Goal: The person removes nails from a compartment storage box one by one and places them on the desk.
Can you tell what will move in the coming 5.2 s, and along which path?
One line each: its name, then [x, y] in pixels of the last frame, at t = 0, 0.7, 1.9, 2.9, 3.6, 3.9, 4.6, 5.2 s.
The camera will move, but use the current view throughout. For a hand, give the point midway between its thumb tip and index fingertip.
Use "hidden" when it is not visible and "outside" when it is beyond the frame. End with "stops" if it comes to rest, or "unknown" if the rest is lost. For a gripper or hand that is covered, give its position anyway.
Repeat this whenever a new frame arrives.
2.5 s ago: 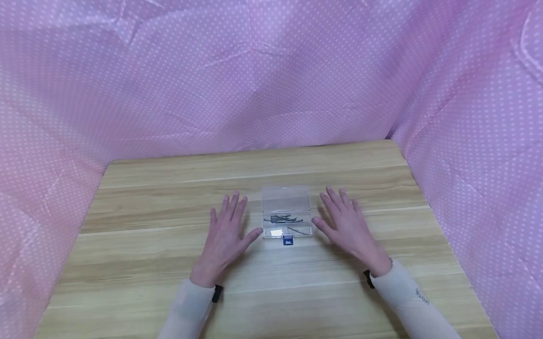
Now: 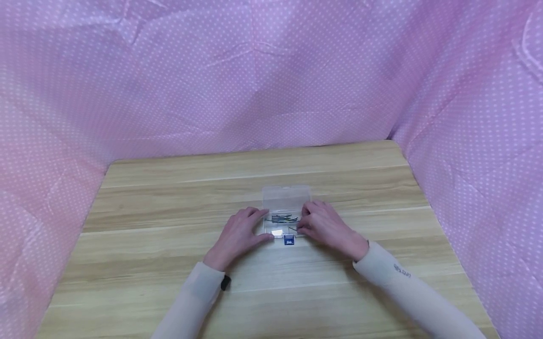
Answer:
thin dark metal nail: [295, 230] [296, 231] [299, 232] [300, 226] [304, 221] [312, 216] [322, 211] [327, 208]
right hand: [296, 233] [298, 232] [304, 226] [306, 228] [311, 224] [317, 220] [327, 215] [332, 210]

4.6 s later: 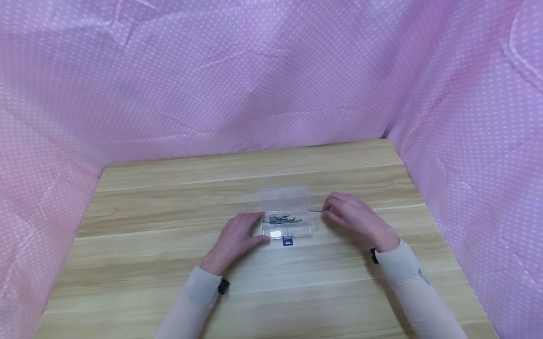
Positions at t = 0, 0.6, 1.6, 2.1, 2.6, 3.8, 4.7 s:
thin dark metal nail: [318, 211] [323, 208] [325, 204] stops
right hand: [324, 215] [329, 210] [331, 205] [330, 206] [321, 207] [293, 219] [289, 221]

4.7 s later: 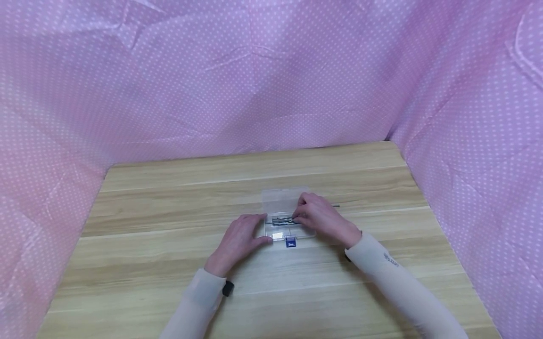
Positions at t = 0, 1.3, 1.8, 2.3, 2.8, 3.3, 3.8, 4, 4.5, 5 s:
thin dark metal nail: [290, 218] [292, 217] [293, 214] [296, 209] [298, 205] [306, 203] [316, 201] [320, 201] [328, 203] [332, 207]
right hand: [292, 223] [298, 218] [300, 215] [304, 210] [305, 206] [314, 203] [325, 202] [329, 202] [336, 205] [342, 208]

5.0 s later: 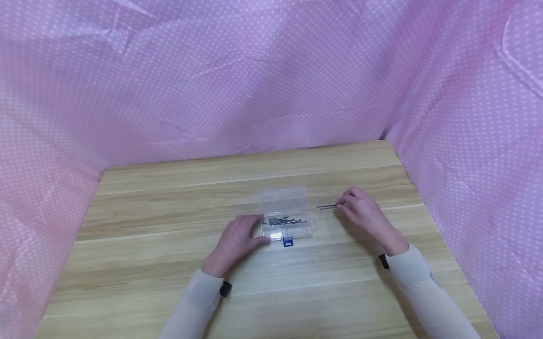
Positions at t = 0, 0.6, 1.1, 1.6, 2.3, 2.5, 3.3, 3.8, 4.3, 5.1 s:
right hand: [338, 208] [335, 209] [335, 211] [334, 211] [331, 209] [328, 208] [306, 212] [294, 216] [290, 221] [289, 223]

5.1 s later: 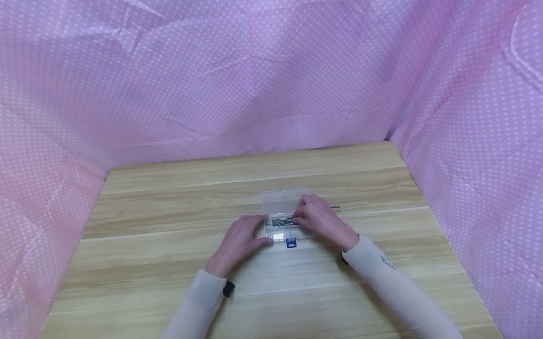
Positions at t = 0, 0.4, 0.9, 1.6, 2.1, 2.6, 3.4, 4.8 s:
thin dark metal nail: hidden [287, 219] [286, 220] [287, 220] [291, 220] [294, 219] [306, 218] [326, 216]
right hand: [292, 223] [291, 224] [292, 223] [293, 224] [297, 222] [302, 223] [314, 221] [336, 219]

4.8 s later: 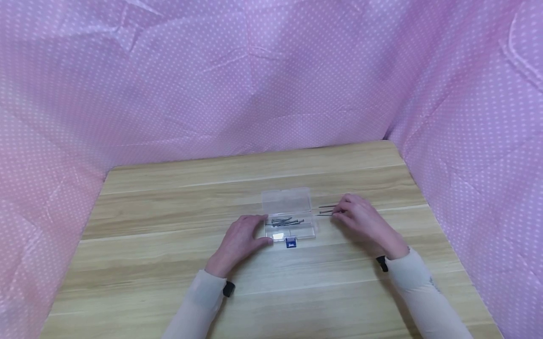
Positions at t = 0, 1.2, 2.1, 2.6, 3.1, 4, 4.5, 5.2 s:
right hand: [335, 218] [338, 214] [337, 215] [337, 215] [336, 215] [327, 215] [315, 218] [299, 220]

